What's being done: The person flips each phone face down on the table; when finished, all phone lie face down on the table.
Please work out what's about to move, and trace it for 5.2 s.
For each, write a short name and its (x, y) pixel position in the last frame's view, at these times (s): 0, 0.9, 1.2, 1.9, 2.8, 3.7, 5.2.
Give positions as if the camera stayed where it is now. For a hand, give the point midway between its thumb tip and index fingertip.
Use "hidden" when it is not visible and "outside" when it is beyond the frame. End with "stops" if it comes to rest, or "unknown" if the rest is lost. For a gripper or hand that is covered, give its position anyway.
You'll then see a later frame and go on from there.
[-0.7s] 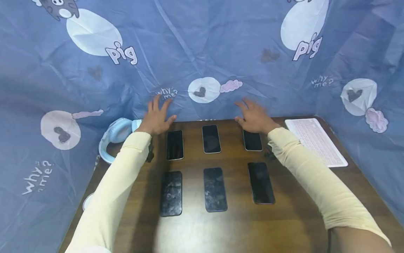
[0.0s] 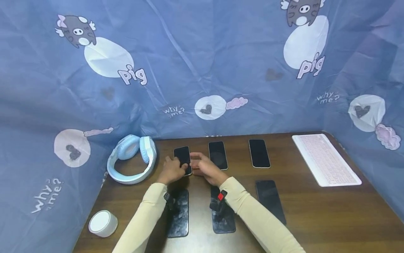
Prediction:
left hand: (181, 161) (180, 162) (176, 167) (208, 161) (214, 152) (236, 156) (250, 179)
right hand: (189, 158) (186, 161) (181, 162) (219, 146) (219, 156) (255, 147) (270, 168)

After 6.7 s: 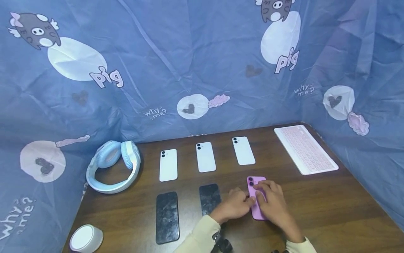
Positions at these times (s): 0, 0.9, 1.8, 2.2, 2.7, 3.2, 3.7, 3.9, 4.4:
left hand: (248, 199) (207, 205) (203, 201) (193, 202) (160, 209) (169, 206) (162, 209) stops
right hand: (251, 186) (219, 196) (214, 198) (208, 201) (172, 213) (172, 211) (173, 212) (173, 214) (173, 216)

